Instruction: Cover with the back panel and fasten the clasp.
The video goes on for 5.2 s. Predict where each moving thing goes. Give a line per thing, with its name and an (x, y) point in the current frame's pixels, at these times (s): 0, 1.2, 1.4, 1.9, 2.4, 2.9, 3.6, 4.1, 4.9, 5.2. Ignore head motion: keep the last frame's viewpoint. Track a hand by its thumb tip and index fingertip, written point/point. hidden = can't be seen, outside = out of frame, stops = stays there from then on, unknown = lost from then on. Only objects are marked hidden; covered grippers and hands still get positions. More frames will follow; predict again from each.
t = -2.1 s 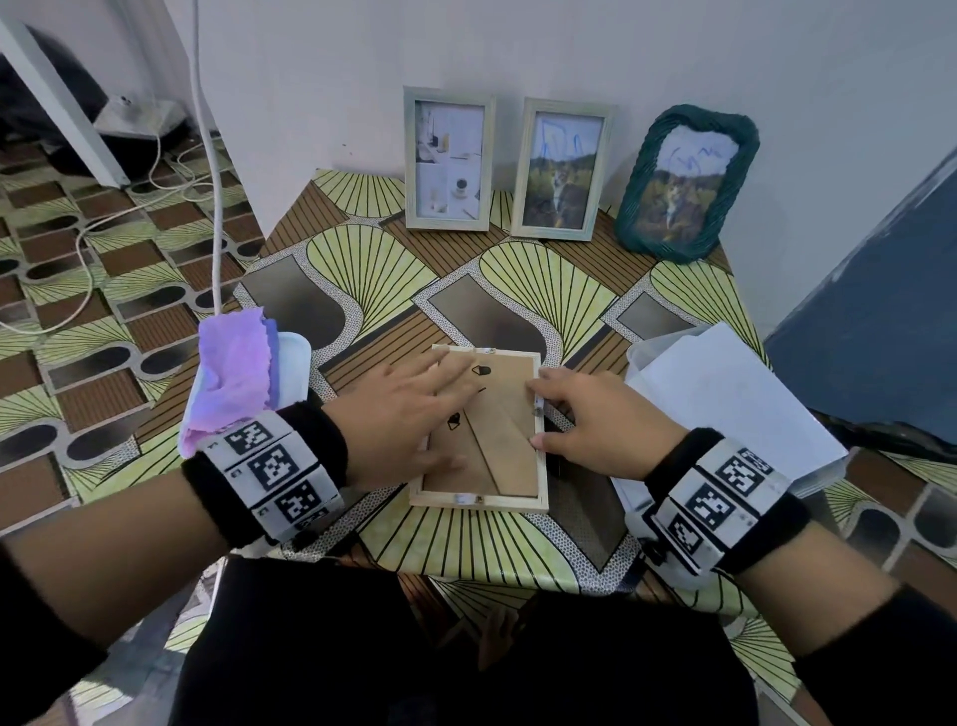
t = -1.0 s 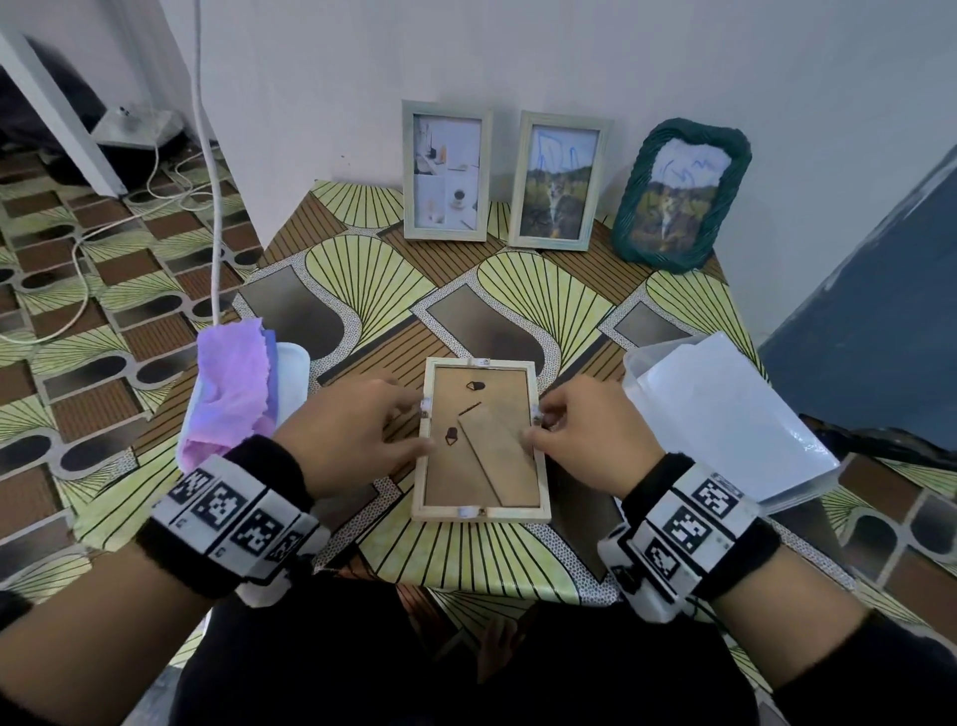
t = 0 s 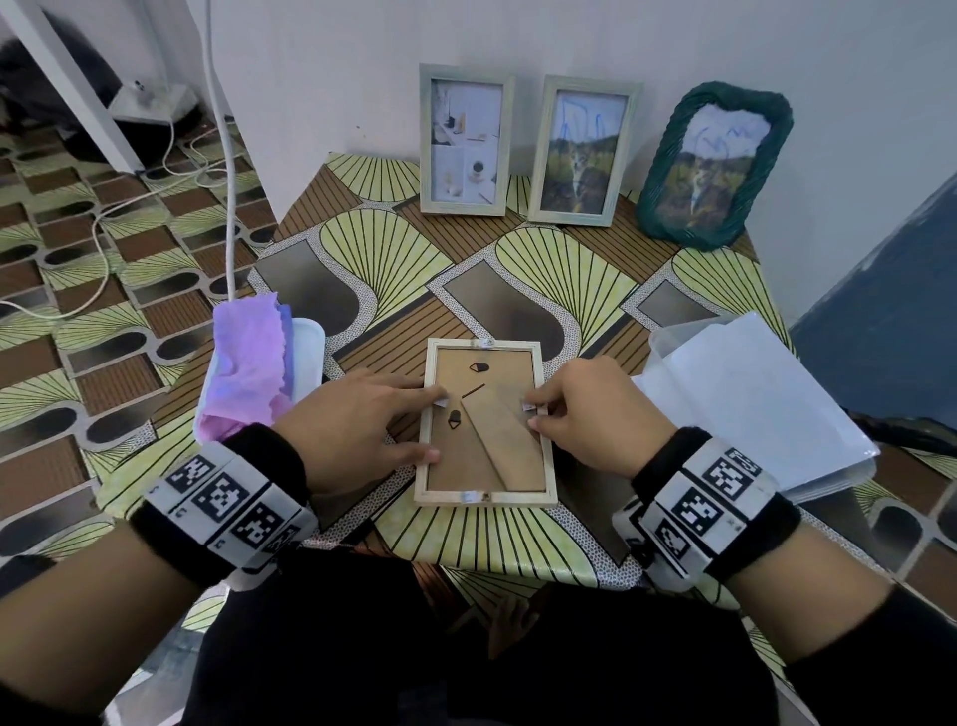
pale wooden frame with furniture collage: (484, 421) (480, 422) (480, 420) (482, 418) (480, 416) (481, 415) (480, 415) (510, 377) (483, 421) (469, 430)
left hand: (444, 450)/(451, 381) (414, 467)/(403, 393) (407, 453)/(402, 414) (421, 455)/(402, 404) (416, 456)/(401, 408) (417, 453)/(425, 405) (464, 481)/(480, 404) (420, 416)/(465, 380) (417, 436)/(441, 393) (418, 436)/(432, 393)
right hand: (529, 413)/(521, 400) (555, 415)/(563, 422) (557, 407)/(583, 431) (561, 398)/(559, 401) (558, 397)/(534, 384) (565, 399)/(538, 384) (549, 389)/(575, 421) (590, 315)/(544, 361) (502, 358)/(511, 380) (482, 391)/(492, 350)

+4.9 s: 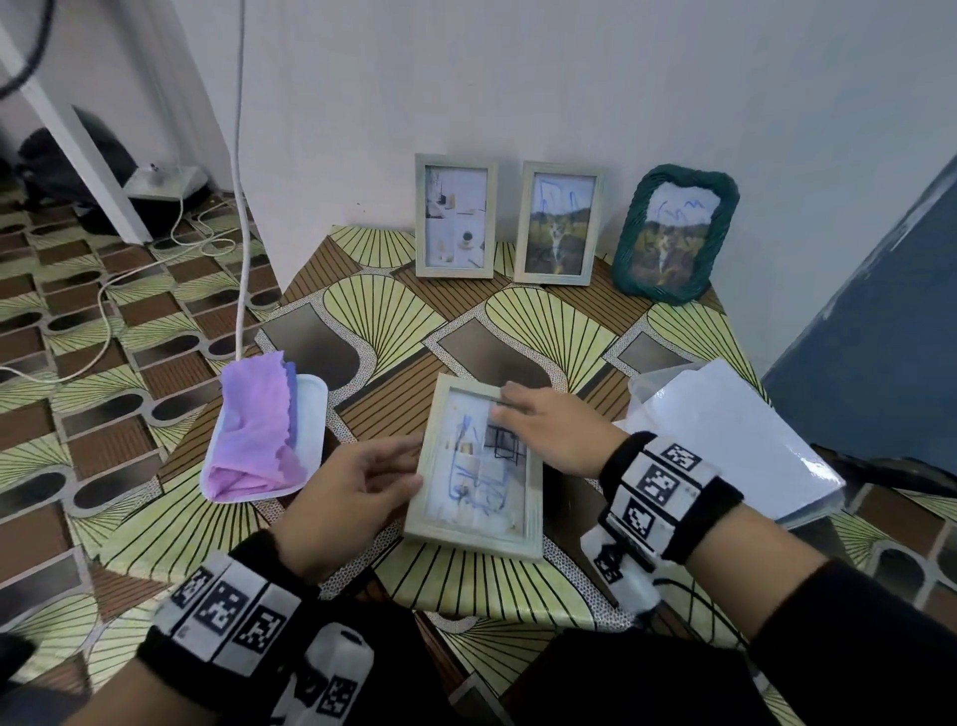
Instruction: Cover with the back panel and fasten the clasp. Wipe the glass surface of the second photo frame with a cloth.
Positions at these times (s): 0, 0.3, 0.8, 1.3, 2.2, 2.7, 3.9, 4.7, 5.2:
pale wooden frame with furniture collage: (478, 467) (465, 477) (460, 479) (434, 475) (439, 480) (457, 477) (480, 489) (486, 483) (486, 476)
pink-purple cloth: (256, 425) (256, 425) (256, 425) (253, 418) (316, 381) (461, 453) (477, 467) (469, 440) (468, 434)
left hand: (415, 483)/(438, 441) (417, 483)/(430, 441) (293, 424)/(296, 387) (290, 474)/(275, 401) (307, 415)/(332, 361) (500, 550)/(479, 458) (437, 521)/(431, 421) (450, 542)/(443, 418) (448, 552)/(448, 406)
right hand: (494, 407)/(503, 427) (477, 439)/(485, 400) (482, 481)/(498, 416) (437, 468)/(454, 406) (474, 465)/(459, 424) (515, 444)/(495, 429) (509, 516)/(466, 476) (506, 458)/(470, 416) (479, 489)/(450, 427)

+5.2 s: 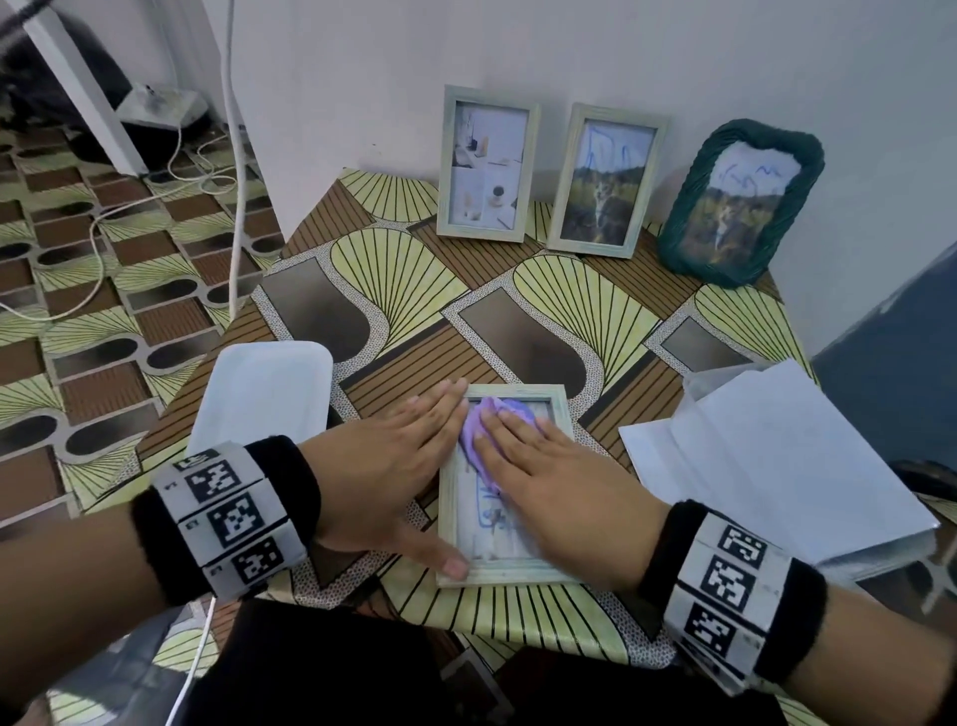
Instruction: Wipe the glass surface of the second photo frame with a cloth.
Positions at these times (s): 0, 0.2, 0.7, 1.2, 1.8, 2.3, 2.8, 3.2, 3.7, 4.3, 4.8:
pink-purple cloth: (495, 430) (492, 424) (490, 511) (531, 522) (513, 426) (490, 505) (547, 519) (536, 455) (484, 430) (510, 521) (532, 453)
right hand: (502, 492)/(472, 418) (496, 497)/(454, 420) (530, 550)/(454, 527) (587, 582)/(512, 531) (538, 469)/(494, 399) (530, 542)/(449, 518) (597, 563)/(547, 539) (584, 489)/(530, 454) (500, 496)/(460, 416) (570, 573)/(496, 551) (559, 495)/(525, 458)

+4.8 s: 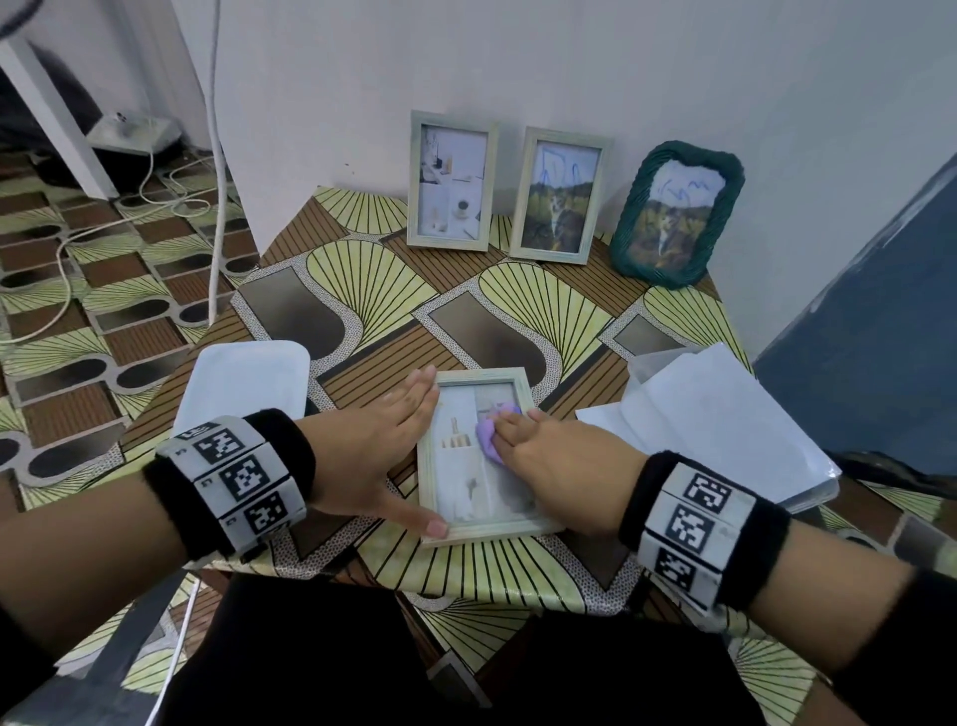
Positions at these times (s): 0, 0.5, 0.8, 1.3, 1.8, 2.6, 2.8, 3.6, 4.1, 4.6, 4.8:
pink-purple cloth: (496, 431) (462, 410) (461, 476) (503, 465) (458, 404) (545, 458) (542, 459) (411, 455) (446, 390) (474, 417) (476, 431)
left hand: (444, 534)/(437, 381) (444, 532)/(437, 384) (439, 533)/(437, 381) (439, 536)/(440, 383) (442, 534)/(440, 381) (542, 456)/(515, 404) (562, 483)/(515, 451) (418, 490)/(451, 416) (418, 401)/(457, 368) (417, 446)/(491, 416) (405, 455)/(497, 432)
right hand: (521, 467)/(491, 437) (472, 448)/(440, 397) (499, 509)/(455, 501) (542, 507)/(489, 461) (468, 439)/(446, 391) (592, 399)/(550, 419) (608, 413)/(561, 425) (532, 507)/(540, 404) (530, 544)/(540, 409) (509, 520)/(534, 401) (512, 521)/(533, 404)

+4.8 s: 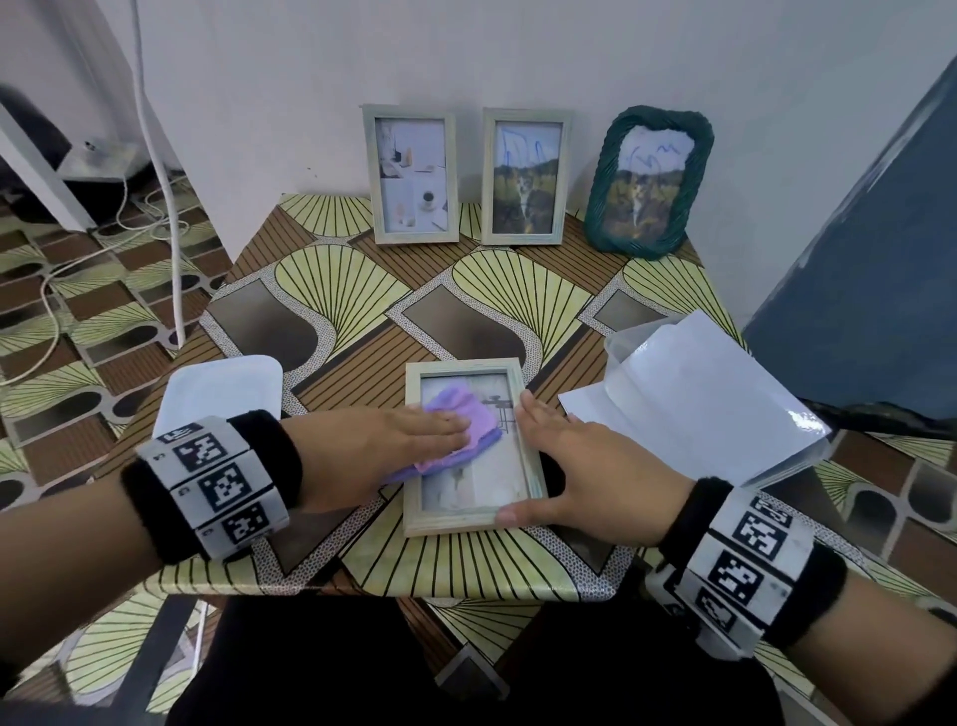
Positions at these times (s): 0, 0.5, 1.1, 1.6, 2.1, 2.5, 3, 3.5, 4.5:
pale wooden frame with furniture collage: (473, 445) (471, 443) (471, 448) (470, 447) (468, 445) (467, 447) (469, 443) (460, 421) (447, 346)
pink-purple cloth: (452, 428) (457, 399) (477, 462) (442, 403) (269, 399) (273, 395) (233, 425) stops
left hand: (384, 460)/(475, 426) (410, 422)/(468, 387) (397, 480)/(493, 470) (381, 422)/(451, 389) (244, 432)/(244, 399) (270, 424)/(267, 359) (423, 465)/(419, 446) (395, 460)/(403, 419) (373, 360)/(378, 304)
right hand: (495, 516)/(511, 394) (493, 515)/(508, 391) (498, 520)/(508, 396) (496, 515)/(508, 392) (477, 453)/(484, 417) (497, 413)/(502, 380) (527, 409)/(527, 401) (526, 434)/(535, 387) (515, 359)/(482, 341)

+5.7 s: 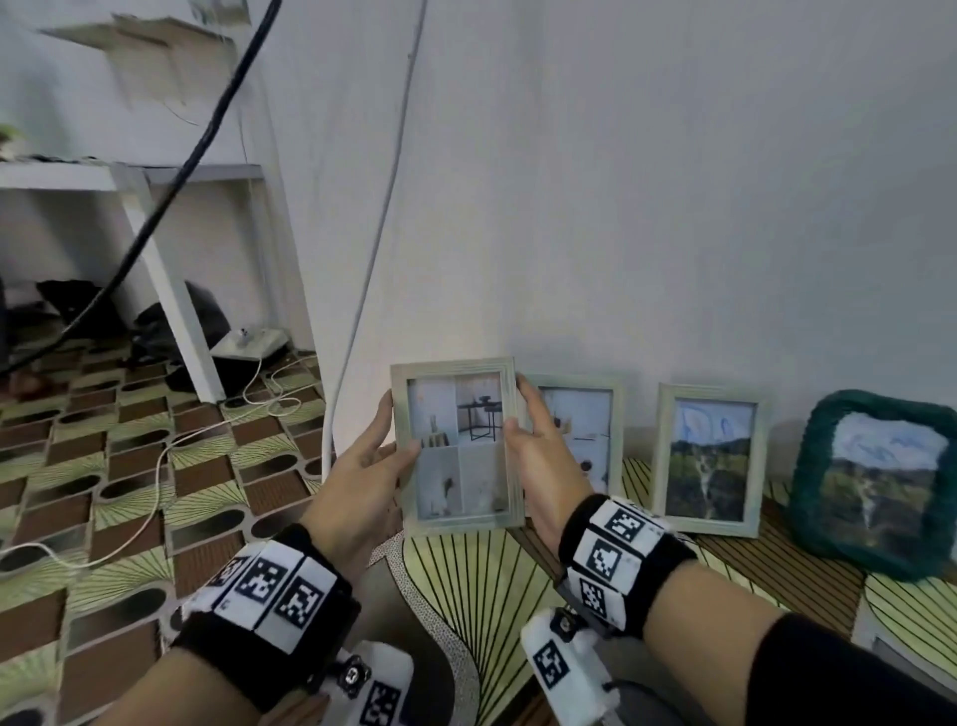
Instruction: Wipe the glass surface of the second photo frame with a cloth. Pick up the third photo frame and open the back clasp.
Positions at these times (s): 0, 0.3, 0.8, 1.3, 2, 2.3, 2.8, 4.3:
pale wooden frame with cat photo: (710, 460) (710, 460) (710, 460) (710, 460) (710, 460) (713, 460) (802, 401) outside
left hand: (417, 444)/(394, 396) (418, 429)/(385, 389) (424, 456)/(381, 418) (476, 455)/(466, 427) (693, 480)/(656, 425) (678, 487)/(654, 430) (708, 431)/(720, 358) outside
right hand: (506, 417)/(509, 365) (487, 414)/(493, 369) (482, 431)/(490, 399) (567, 434)/(558, 412) (778, 479)/(779, 451) (759, 483)/(756, 457) (868, 427)/(837, 404) outside

